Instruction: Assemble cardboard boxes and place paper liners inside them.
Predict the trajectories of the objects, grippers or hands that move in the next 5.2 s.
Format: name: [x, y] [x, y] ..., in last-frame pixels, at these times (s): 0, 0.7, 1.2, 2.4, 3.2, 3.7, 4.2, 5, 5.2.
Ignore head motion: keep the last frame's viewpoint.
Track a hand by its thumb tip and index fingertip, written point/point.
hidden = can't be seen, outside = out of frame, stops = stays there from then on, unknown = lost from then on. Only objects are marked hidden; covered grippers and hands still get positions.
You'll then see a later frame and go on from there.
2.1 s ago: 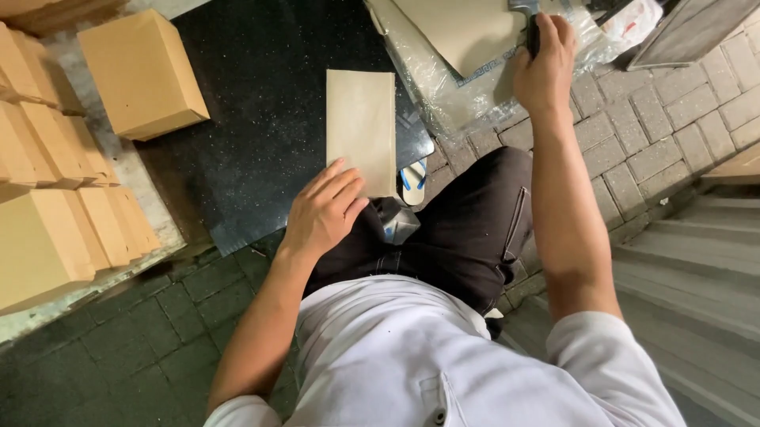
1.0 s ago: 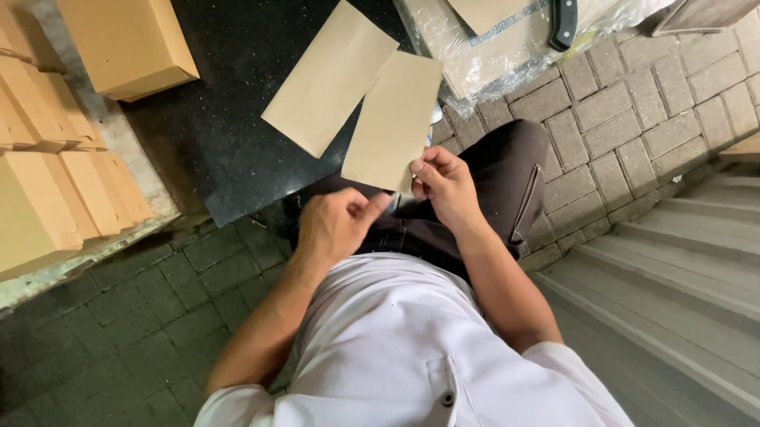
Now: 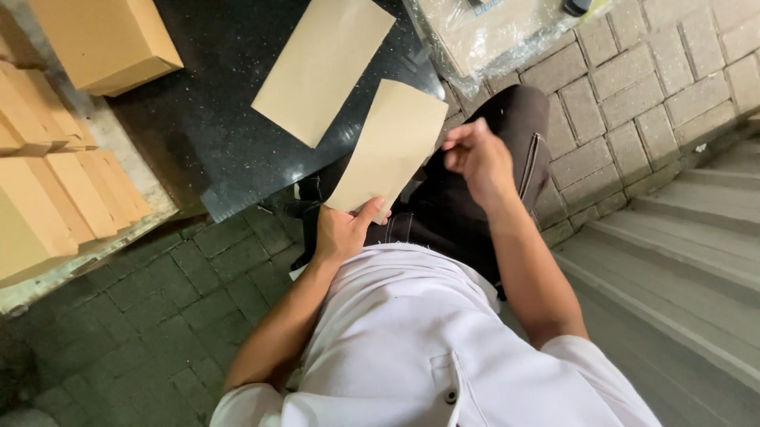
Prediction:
brown cardboard box: [107, 40] [107, 40] [94, 23] [296, 59] [245, 110] [303, 64] [320, 49] [353, 18] [353, 18]
beige paper liner: [387, 148] [415, 168] [467, 130] [375, 5] [375, 5] outside [474, 84] [365, 67] [361, 71]
left hand: [394, 205]/[375, 192] [370, 197]/[388, 176] [131, 16]/outside [242, 99]/[257, 84] [147, 70]/[159, 46] outside unknown
right hand: [477, 121]/[451, 136] [480, 215]/[409, 153] [463, 150]/[459, 132] [337, 88]/[329, 53] [417, 40]/[442, 7] [548, 11]/[560, 2] [535, 72]/[542, 54] [438, 69]/[450, 24] [434, 75]/[443, 34]

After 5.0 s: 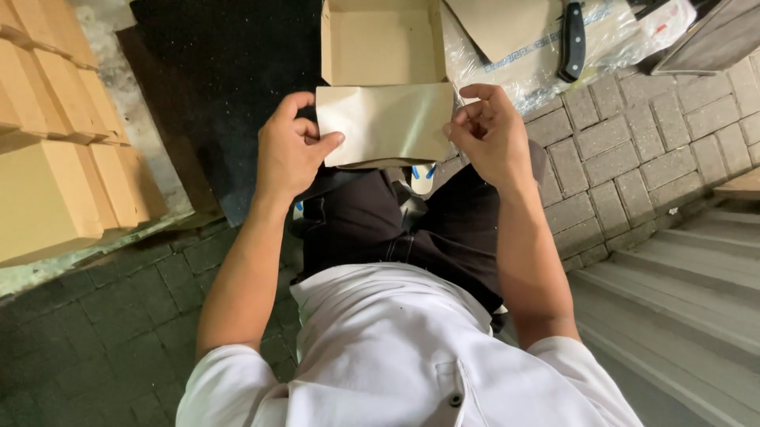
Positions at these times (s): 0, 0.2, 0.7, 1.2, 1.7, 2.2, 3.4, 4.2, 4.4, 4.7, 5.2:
brown cardboard box: [382, 78] [382, 78] [382, 78] [382, 78] [384, 86] [384, 130] [408, 142] outside outside hidden hidden
left hand: [337, 139]/[314, 104] [341, 141]/[314, 98] [352, 187]/[331, 157] [362, 186]/[341, 147] [317, 23]/[322, 20] [325, 172]/[360, 145] [390, 186]/[384, 172] outside outside outside outside
right hand: [450, 132]/[464, 97] [447, 137]/[457, 105] [423, 143]/[423, 120] [407, 147]/[423, 126] [407, 181]/[463, 124] [416, 167]/[476, 123] [464, 175]/[466, 165] [441, 72]/[464, 45] [433, 60]/[441, 38] [424, 74]/[437, 46] [419, 72]/[433, 45]

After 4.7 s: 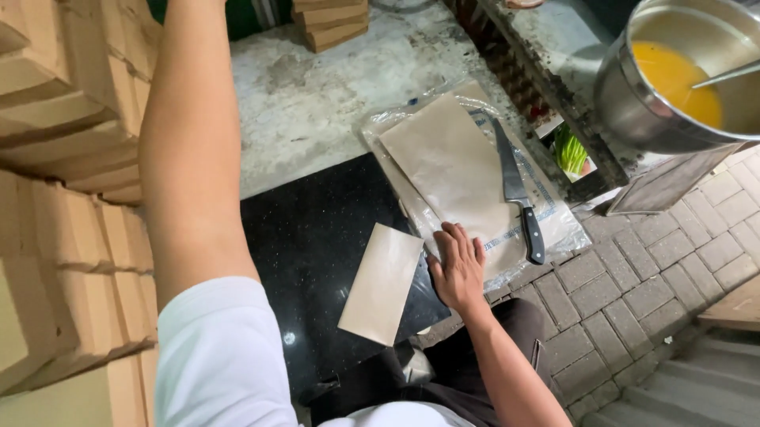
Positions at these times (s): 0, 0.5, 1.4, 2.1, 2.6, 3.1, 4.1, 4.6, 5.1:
black-handled kitchen knife: [517, 190] [517, 190] [517, 190] [517, 190] [517, 190] [517, 190] [564, 272] [516, 379] [507, 411]
beige paper liner: [381, 283] [381, 283] [381, 283] [432, 331] [457, 380] [420, 339] [379, 303] [405, 309] [413, 307]
left hand: outside outside [409, 258]/[398, 224] [414, 371]/[415, 366] [416, 398]/[417, 401] [407, 374]/[426, 345] [399, 358]/[392, 323] [427, 371]/[418, 341] [433, 364]/[423, 355]
right hand: [427, 257]/[436, 234] [423, 255]/[432, 233] [426, 277]/[436, 256] [480, 359]/[474, 344] [511, 341]/[500, 309] [473, 375]/[463, 337] [564, 359]/[559, 324] [533, 420]/[527, 383] outside

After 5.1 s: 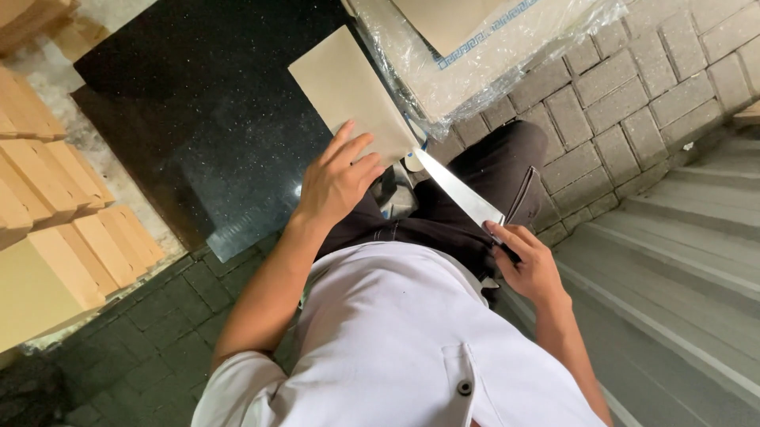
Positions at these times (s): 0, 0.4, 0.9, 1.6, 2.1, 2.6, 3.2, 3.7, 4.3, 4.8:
black-handled kitchen knife: [477, 209] [466, 207] [434, 187] [421, 196] [415, 186] [421, 188] [427, 192] [421, 190] [425, 185] [425, 173]
beige paper liner: [351, 100] [360, 105] [352, 93] [354, 108] [353, 101] [359, 101] [372, 126] [377, 135] [374, 140] [375, 143]
left hand: [386, 167]/[375, 159] [399, 170]/[385, 165] [411, 160]/[401, 112] [408, 147]/[392, 92] [411, 149]/[399, 93] [413, 157]/[406, 101] [418, 169]/[405, 110] [397, 139]/[379, 85] [397, 141]/[382, 89] [399, 143]/[384, 89]
right hand: [495, 247]/[488, 221] [485, 242]/[474, 218] [448, 234]/[453, 194] [430, 231]/[418, 212] [419, 219]/[416, 218] [422, 225]/[423, 219] [427, 230]/[422, 222] [415, 213]/[407, 202] [417, 211]/[411, 203] [419, 206]/[413, 199]

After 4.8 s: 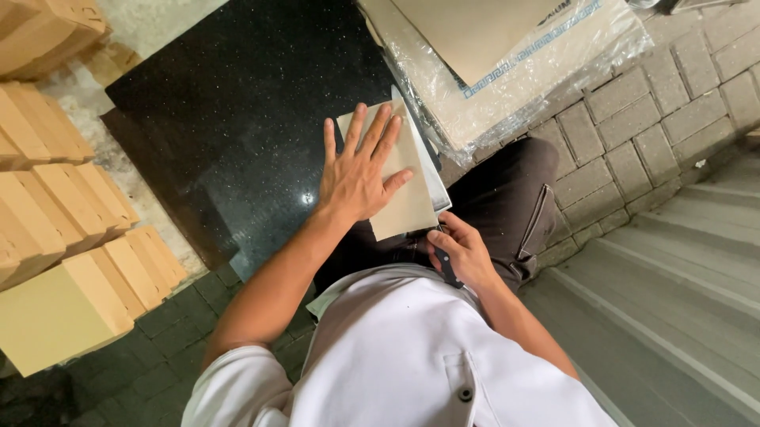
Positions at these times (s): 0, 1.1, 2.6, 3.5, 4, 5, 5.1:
black-handled kitchen knife: [437, 199] outside outside stops
beige paper liner: [387, 171] [387, 154] [437, 173] [482, 213] [497, 219] [350, 51] [350, 51]
left hand: [411, 170]/[397, 117] [342, 123]/[347, 120] [405, 195]/[417, 204] [410, 186]/[401, 207] [491, 230]/[491, 226] [327, 105]/[295, 66] [352, 130]/[331, 96]
right hand: [430, 232]/[424, 225] [490, 38]/[495, 14] [443, 201]/[454, 155] [515, 213]/[513, 212] [514, 235]/[514, 232] [545, 159]/[555, 134] [553, 154]/[566, 131]

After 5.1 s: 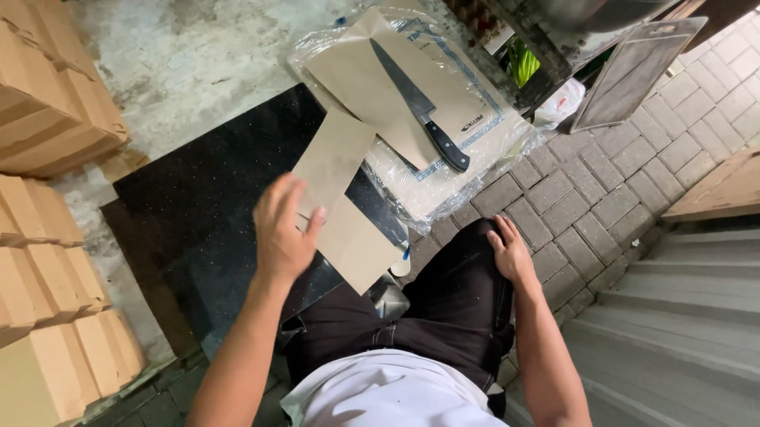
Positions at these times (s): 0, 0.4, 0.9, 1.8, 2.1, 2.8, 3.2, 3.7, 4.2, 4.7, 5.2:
brown cardboard box: hidden hidden hidden outside [24, 300] [371, 276] [403, 274] [386, 310] [416, 287] [419, 274] [430, 279]
left hand: [321, 211]/[306, 188] [352, 326]/[357, 307] [357, 312]/[356, 303] outside unknown
right hand: [488, 233]/[494, 216] [445, 296]/[437, 281] [499, 263]/[495, 281] [449, 289]/[472, 254] [450, 304]/[470, 271] [451, 286]/[479, 250] [460, 293]/[464, 257] [436, 317]/[437, 289] [471, 301]/[469, 276] [467, 297]/[464, 274] [469, 295]/[469, 277]

